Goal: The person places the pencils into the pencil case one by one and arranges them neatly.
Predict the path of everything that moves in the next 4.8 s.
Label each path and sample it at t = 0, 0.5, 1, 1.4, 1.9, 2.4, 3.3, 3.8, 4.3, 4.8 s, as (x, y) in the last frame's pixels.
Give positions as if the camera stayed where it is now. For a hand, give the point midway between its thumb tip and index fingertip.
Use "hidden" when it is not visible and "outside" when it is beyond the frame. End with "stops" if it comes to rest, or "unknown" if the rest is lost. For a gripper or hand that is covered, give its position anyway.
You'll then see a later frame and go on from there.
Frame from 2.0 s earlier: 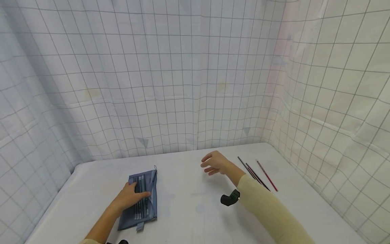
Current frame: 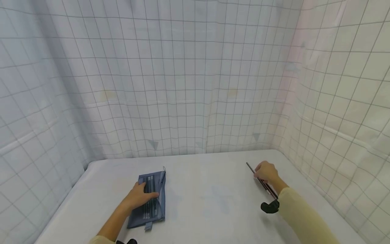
black pencil: (258, 176) (257, 176) (258, 174) (253, 173) (238, 174) (221, 176) (197, 183) (186, 186) (172, 193) (163, 197)
right hand: (249, 173) (251, 175) (249, 173) (244, 170) (231, 170) (214, 171) (189, 178) (178, 181) (164, 188) (154, 188)

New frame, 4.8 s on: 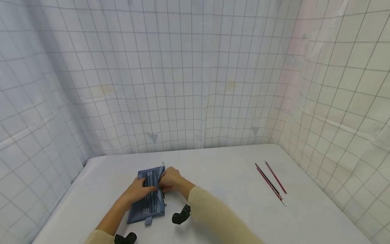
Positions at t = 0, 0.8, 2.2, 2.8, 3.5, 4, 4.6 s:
left hand: (144, 182) (144, 181) (144, 186) (145, 186) (145, 186) (144, 186) (145, 190)
right hand: (153, 184) (152, 180) (179, 173) (194, 168) (210, 165) (223, 164) (243, 164)

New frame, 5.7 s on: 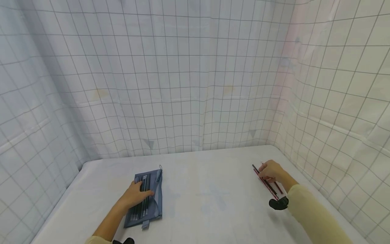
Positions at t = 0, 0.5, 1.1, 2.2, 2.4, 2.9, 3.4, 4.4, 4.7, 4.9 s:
red pencil: (268, 186) (270, 187) (271, 184) (242, 183) (236, 182) (225, 182) (217, 183) (191, 186) (179, 188) (171, 190)
right hand: (253, 174) (253, 176) (252, 170) (232, 166) (226, 166) (217, 166) (208, 166) (184, 169) (173, 172) (165, 173)

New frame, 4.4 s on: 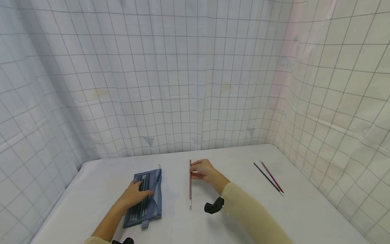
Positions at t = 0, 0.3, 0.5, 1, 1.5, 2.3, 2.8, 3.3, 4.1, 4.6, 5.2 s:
red pencil: (190, 184) (178, 187) (170, 188) (162, 191) (155, 194) hidden hidden hidden hidden hidden hidden
right hand: (183, 168) (172, 171) (164, 172) (155, 179) (150, 182) (149, 180) (157, 175) (166, 170) (184, 166) (196, 163) (211, 158)

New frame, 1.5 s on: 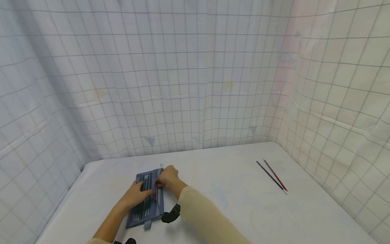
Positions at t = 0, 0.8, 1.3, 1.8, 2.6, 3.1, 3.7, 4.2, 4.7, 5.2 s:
right hand: (152, 180) (151, 178) (158, 173) (167, 168) (185, 164) (196, 161) (212, 156) (228, 151) (243, 152) (252, 158)

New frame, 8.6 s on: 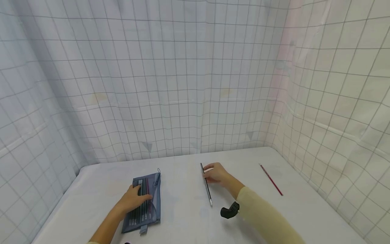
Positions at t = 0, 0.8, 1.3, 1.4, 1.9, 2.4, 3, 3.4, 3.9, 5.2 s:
dark blue pencil: (207, 184) (184, 190) (178, 192) (175, 193) (169, 195) (161, 200) (157, 198) (156, 198) hidden hidden
right hand: (196, 173) (174, 178) (167, 180) (165, 181) (159, 184) (152, 185) (150, 186) (149, 193) unknown

